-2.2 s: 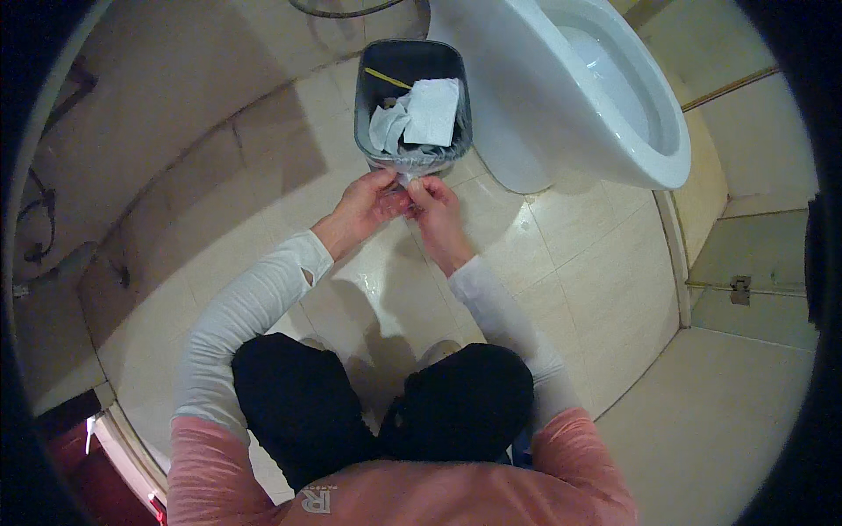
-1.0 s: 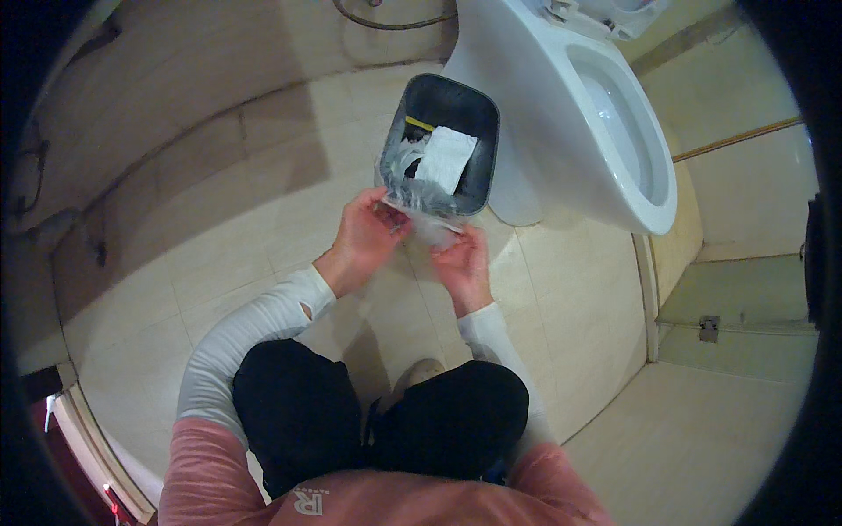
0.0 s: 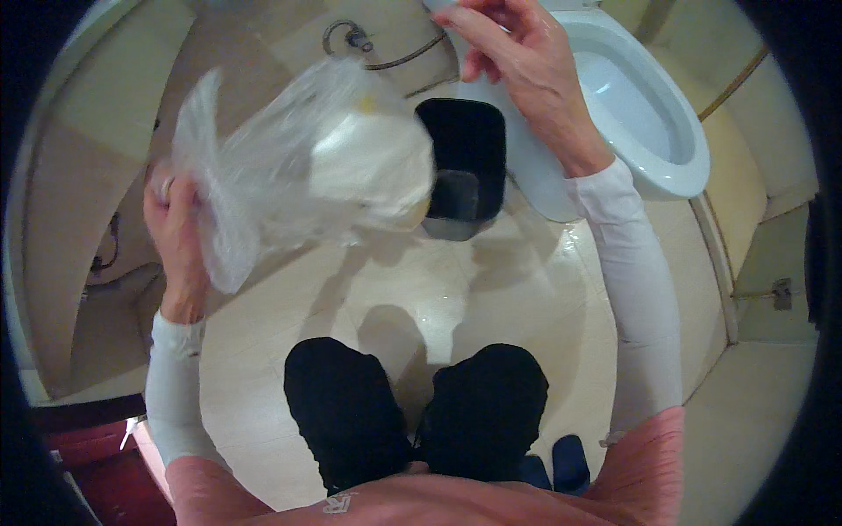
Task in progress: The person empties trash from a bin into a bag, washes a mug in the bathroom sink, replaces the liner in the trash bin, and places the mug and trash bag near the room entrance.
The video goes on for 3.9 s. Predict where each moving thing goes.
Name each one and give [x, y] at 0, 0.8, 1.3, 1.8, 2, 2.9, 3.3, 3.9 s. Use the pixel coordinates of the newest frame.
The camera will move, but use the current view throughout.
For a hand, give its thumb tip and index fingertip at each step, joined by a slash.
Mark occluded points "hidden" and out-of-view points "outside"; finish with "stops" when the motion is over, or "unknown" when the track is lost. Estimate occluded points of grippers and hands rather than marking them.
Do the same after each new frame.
small plastic bag of paper trash: [316, 164] [282, 321] stops
empty clear plastic bin liner: hidden hidden [48, 157] [386, 208] [443, 195] [427, 210] [476, 190] [503, 161]
right hand: [456, 14]/[453, 20] [378, 125]/[378, 119] [437, 104]/[420, 101] [600, 130]/[478, 104] [585, 146]/[536, 114] [579, 143]/[580, 112] [569, 82]/[565, 96] [568, 78]/[556, 93]

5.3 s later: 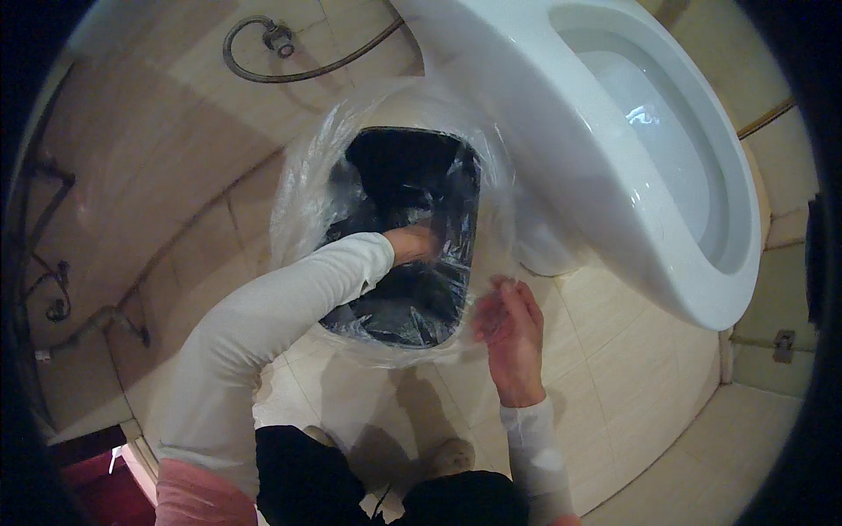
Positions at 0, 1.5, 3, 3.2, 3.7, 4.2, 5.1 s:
empty clear plastic bin liner: [392, 224] [391, 247] [409, 244] [413, 257] [418, 251] [414, 239] [409, 239]
left hand: [426, 260]/[434, 247] [275, 249]/[262, 202] [383, 322]/[397, 322] [375, 335]/[397, 337] [370, 339]/[393, 340] [383, 348]/[370, 325] [364, 319]/[363, 331]
right hand: [511, 285]/[495, 282] [493, 326]/[448, 333] [397, 334]/[396, 337] [403, 338]/[392, 342] [393, 330]/[388, 324] [391, 320]/[382, 315] [367, 324]/[365, 321]

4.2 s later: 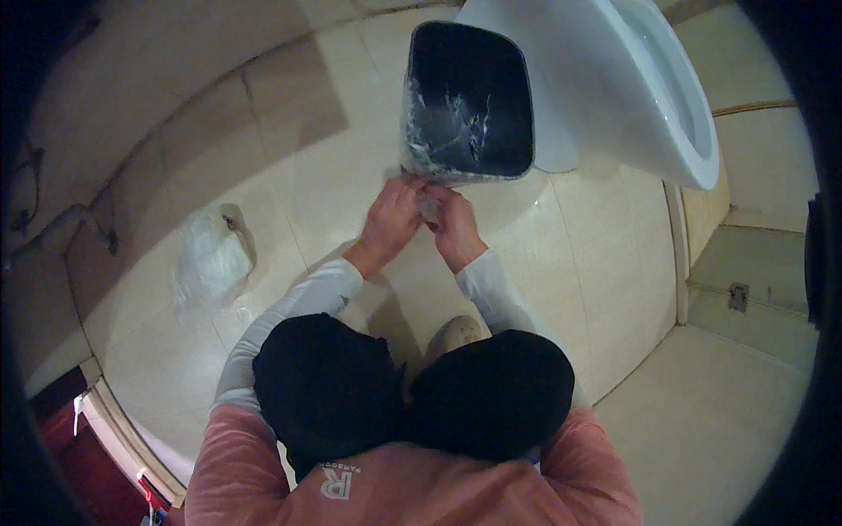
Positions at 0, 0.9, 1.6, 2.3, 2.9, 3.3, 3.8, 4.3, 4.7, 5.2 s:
black plastic trash bin: [468, 103] [468, 103] [468, 103] [468, 103] [468, 103] [403, 62] [371, 63] stops
small plastic bag of paper trash: [213, 258] [213, 258] [213, 258] [213, 258] [213, 258] [213, 258] [213, 258] [230, 277] [207, 397] outside
empty clear plastic bin liner: [455, 126] [449, 127] [425, 125] [432, 122] [434, 134] [399, 84] [352, 92] [352, 92] [352, 92] hidden
left hand: [426, 214]/[425, 185] [405, 189]/[405, 198] [387, 223]/[385, 235] [386, 185]/[392, 186] [385, 185]/[396, 189] [356, 174]/[369, 172] [229, 303]/[210, 265] [200, 321]/[196, 318] [182, 418]/[179, 413] outside
right hand: [434, 189]/[423, 186] [416, 188]/[409, 188] [394, 181]/[397, 175] [415, 186]/[417, 185] [456, 197]/[445, 200] [437, 115]/[417, 121] [444, 141]/[432, 146] [536, 270]/[523, 272] [556, 456]/[550, 462] [556, 482]/[547, 477]

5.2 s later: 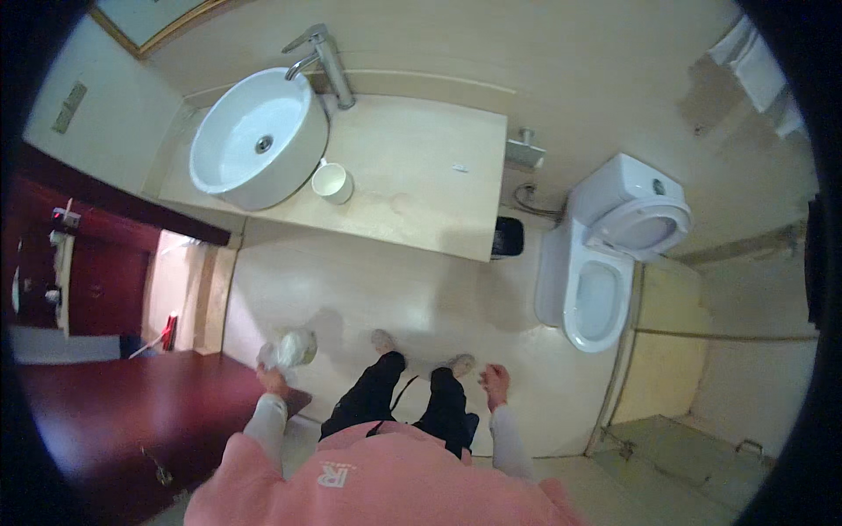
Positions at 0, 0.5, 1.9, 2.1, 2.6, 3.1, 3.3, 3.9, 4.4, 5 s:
small plastic bag of paper trash: [291, 351] [277, 387] [252, 267] [246, 278] [207, 357] [151, 361] [122, 337] [72, 323] [74, 336] [72, 348]
white mug without lid: [331, 183] [331, 183] [331, 183] [338, 180] [296, 232] [170, 219] [137, 236] [61, 265] [41, 255] [42, 257]
small white wrapper scrap: [460, 168] [460, 168] [274, 302] hidden hidden hidden hidden hidden hidden hidden
left hand: [270, 363]/[259, 357] [263, 395]/[260, 389] [247, 276]/[245, 276] [239, 293]/[237, 298] [200, 356]/[200, 361] [144, 359]/[146, 362] [113, 337]/[117, 341] [69, 326]/[72, 329] [71, 339]/[73, 341] [69, 353]/[72, 355]
right hand: [486, 364]/[484, 366] [455, 188]/[458, 174] [258, 242]/[260, 244] [334, 177]/[324, 168] [291, 222]/[302, 213] [181, 221]/[179, 230] [145, 231]/[143, 238] [66, 254]/[70, 258] [45, 248]/[49, 251] [44, 253]/[47, 255]

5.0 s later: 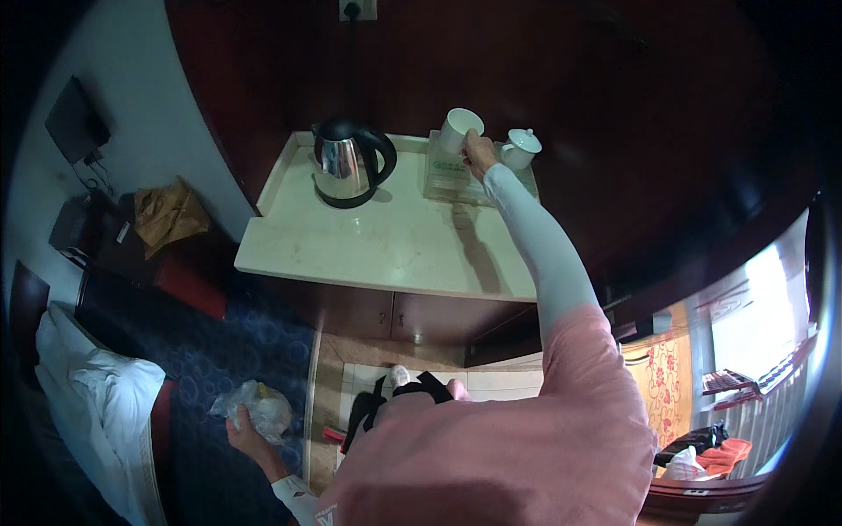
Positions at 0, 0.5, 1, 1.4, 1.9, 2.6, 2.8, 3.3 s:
small plastic bag of paper trash: [257, 410] [239, 358] [220, 323] [221, 348] [213, 346] [260, 346] [275, 344] [299, 372]
steel electric kettle with black handle: [347, 163] [347, 163] [347, 163] [347, 163] [355, 159] [394, 221] [382, 212] [382, 212]
left hand: [240, 408]/[238, 403] [209, 351]/[211, 349] [196, 324]/[199, 323] [199, 338]/[201, 334] [198, 350]/[198, 348] [250, 348]/[249, 348] [263, 339]/[264, 339] [286, 357]/[285, 352]
right hand: [467, 132]/[461, 146] [457, 132]/[462, 151] [511, 152]/[517, 162] [451, 152]/[469, 140] [393, 159]/[401, 149] [404, 244]/[425, 232] [455, 293]/[474, 276] [677, 373]/[692, 378]

